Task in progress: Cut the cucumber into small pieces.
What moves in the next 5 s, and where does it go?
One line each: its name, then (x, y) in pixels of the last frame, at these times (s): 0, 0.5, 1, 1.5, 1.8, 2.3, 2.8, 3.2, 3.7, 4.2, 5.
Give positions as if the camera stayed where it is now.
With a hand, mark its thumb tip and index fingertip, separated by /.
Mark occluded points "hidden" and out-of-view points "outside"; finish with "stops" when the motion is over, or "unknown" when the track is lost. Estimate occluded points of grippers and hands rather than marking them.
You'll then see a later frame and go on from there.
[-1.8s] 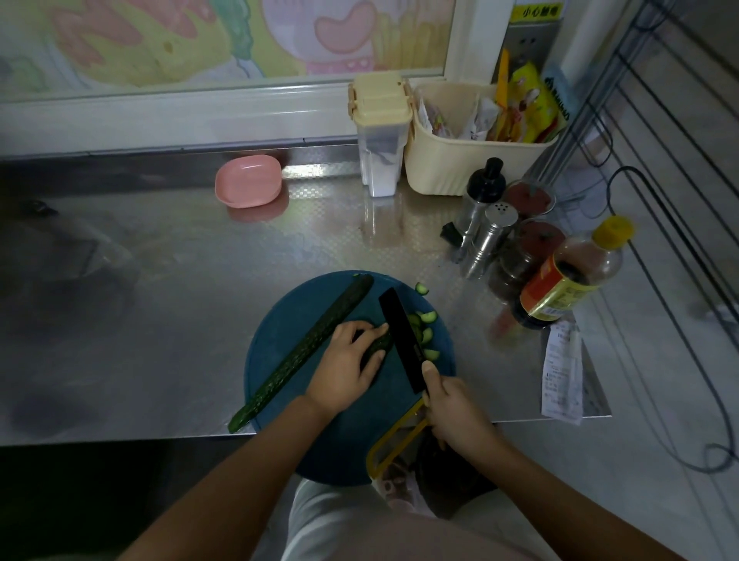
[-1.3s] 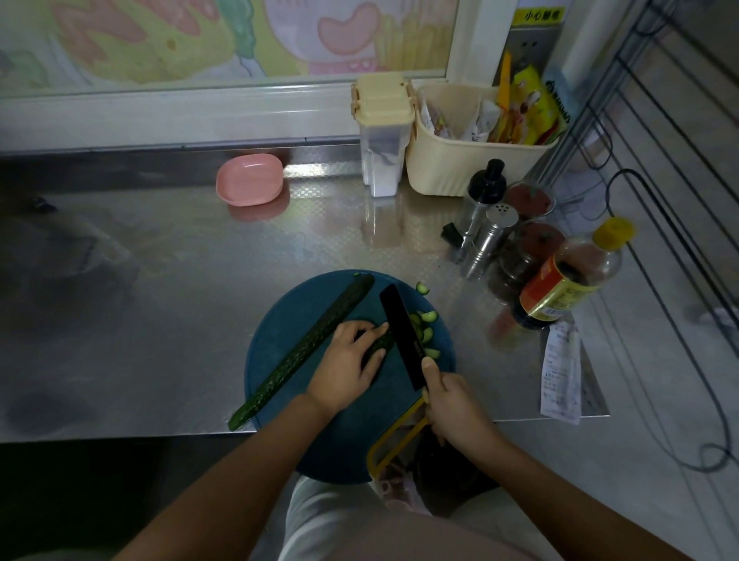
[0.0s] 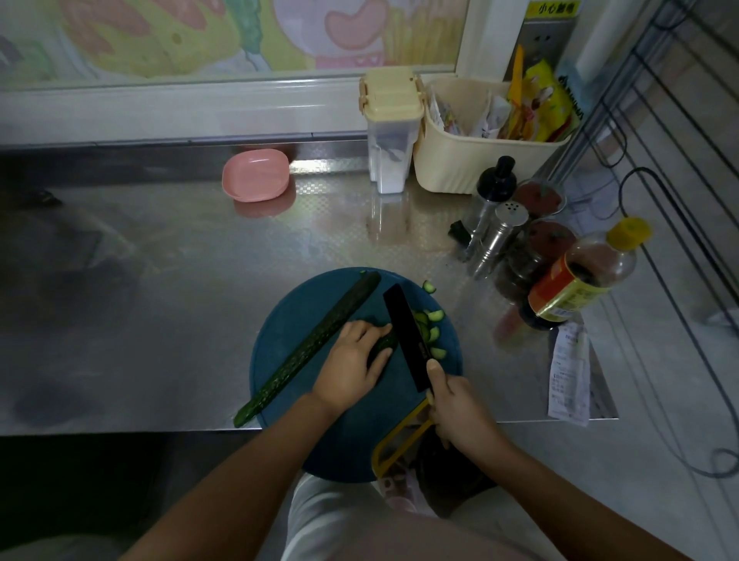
right hand: (426, 359)/(436, 405) (417, 354)/(420, 401) (425, 357)/(436, 407) (423, 360)/(434, 408) (419, 361)/(429, 409) (424, 361)/(431, 410) (420, 362)/(428, 415) (417, 365)/(426, 418) stops

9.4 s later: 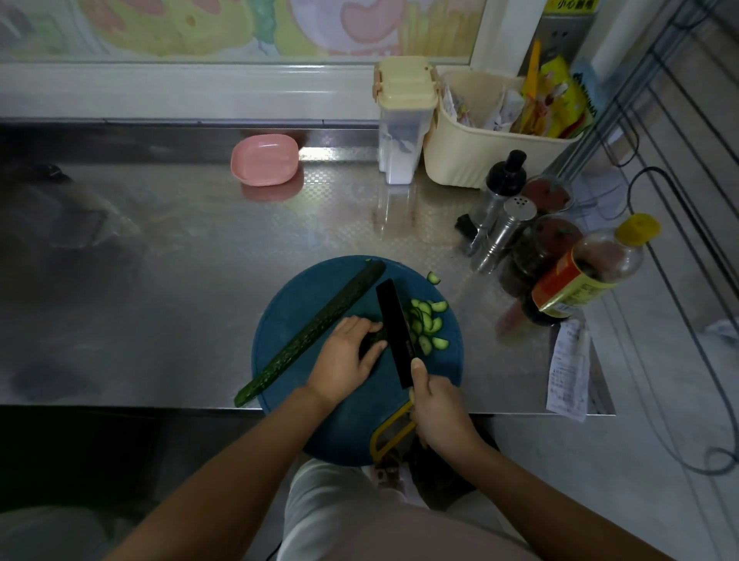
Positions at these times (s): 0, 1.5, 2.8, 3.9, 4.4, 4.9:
black kitchen knife: (397, 338) (400, 344) (397, 345) (402, 348) (393, 349) (387, 350)

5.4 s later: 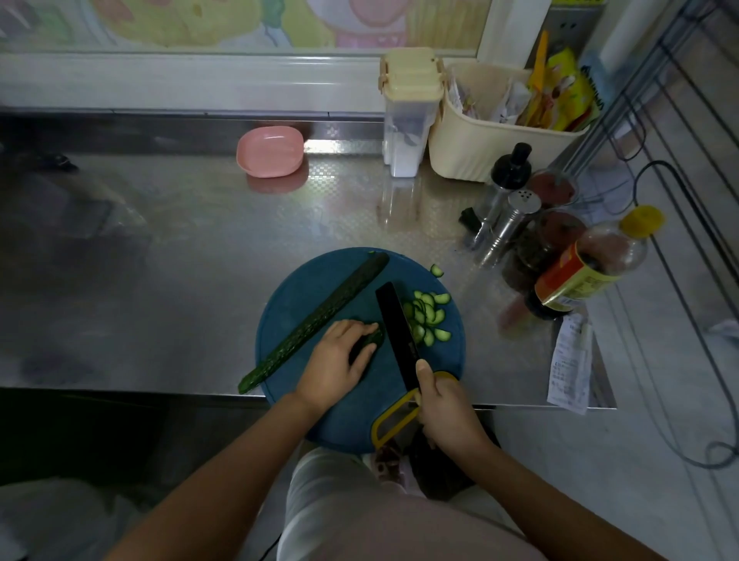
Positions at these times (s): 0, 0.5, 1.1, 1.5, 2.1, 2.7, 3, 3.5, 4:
black kitchen knife: (401, 341) (392, 343) (392, 346) (392, 344) (386, 346) (395, 344) (388, 346) stops
right hand: (417, 359)/(429, 409) (410, 361)/(424, 414) (410, 366)/(423, 412) (410, 364)/(425, 413) (406, 363)/(418, 413) (410, 363)/(426, 413) (406, 365)/(424, 415) stops

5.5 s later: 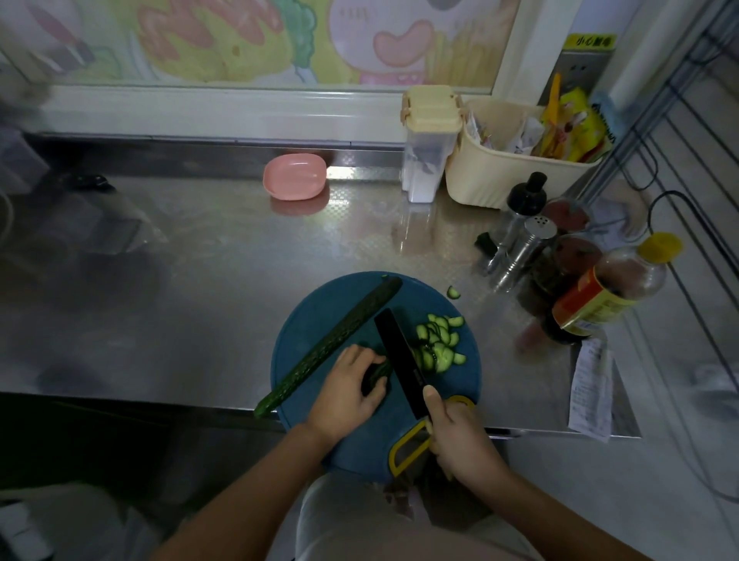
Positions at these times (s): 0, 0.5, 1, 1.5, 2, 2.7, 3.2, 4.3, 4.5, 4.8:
short cucumber section: (373, 376) (372, 375) (373, 375) (377, 377) (388, 369) (389, 369) (385, 370) (383, 377) stops
left hand: (387, 375)/(383, 361) (387, 375)/(381, 364) (386, 375)/(378, 367) (390, 381)/(384, 362) (403, 368)/(397, 356) (400, 366)/(396, 358) (395, 363)/(396, 357) (390, 379)/(394, 357) stops

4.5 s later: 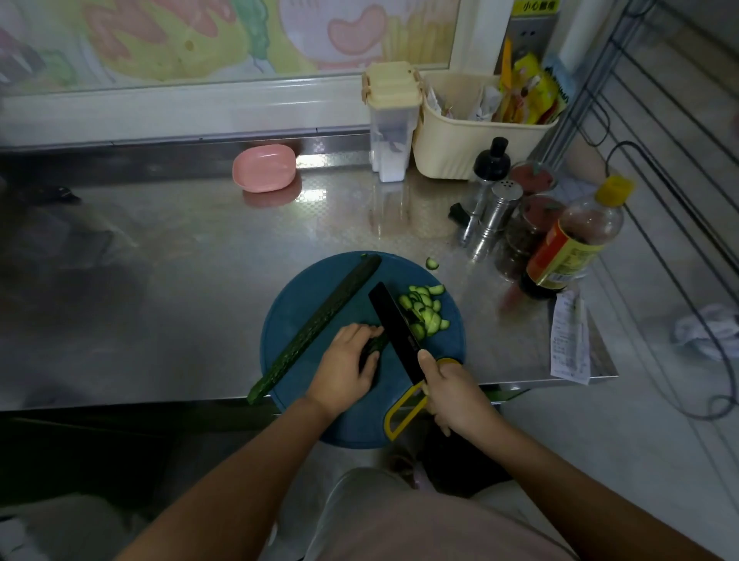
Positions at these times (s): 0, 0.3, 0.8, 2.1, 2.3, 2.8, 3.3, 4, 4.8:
left hand: (377, 350)/(381, 329) (378, 349)/(380, 329) (379, 348)/(379, 330) (378, 349)/(378, 333) (379, 349)/(377, 334) (379, 347)/(375, 335) (379, 348)/(374, 338) (378, 349)/(372, 340) (374, 350)/(368, 344)
right hand: (419, 347)/(425, 395) (418, 347)/(427, 387) (419, 357)/(430, 395) (417, 350)/(433, 393) (413, 350)/(429, 394) (420, 353)/(435, 395) (414, 355)/(432, 396) (415, 357)/(431, 399) (409, 359)/(429, 403)

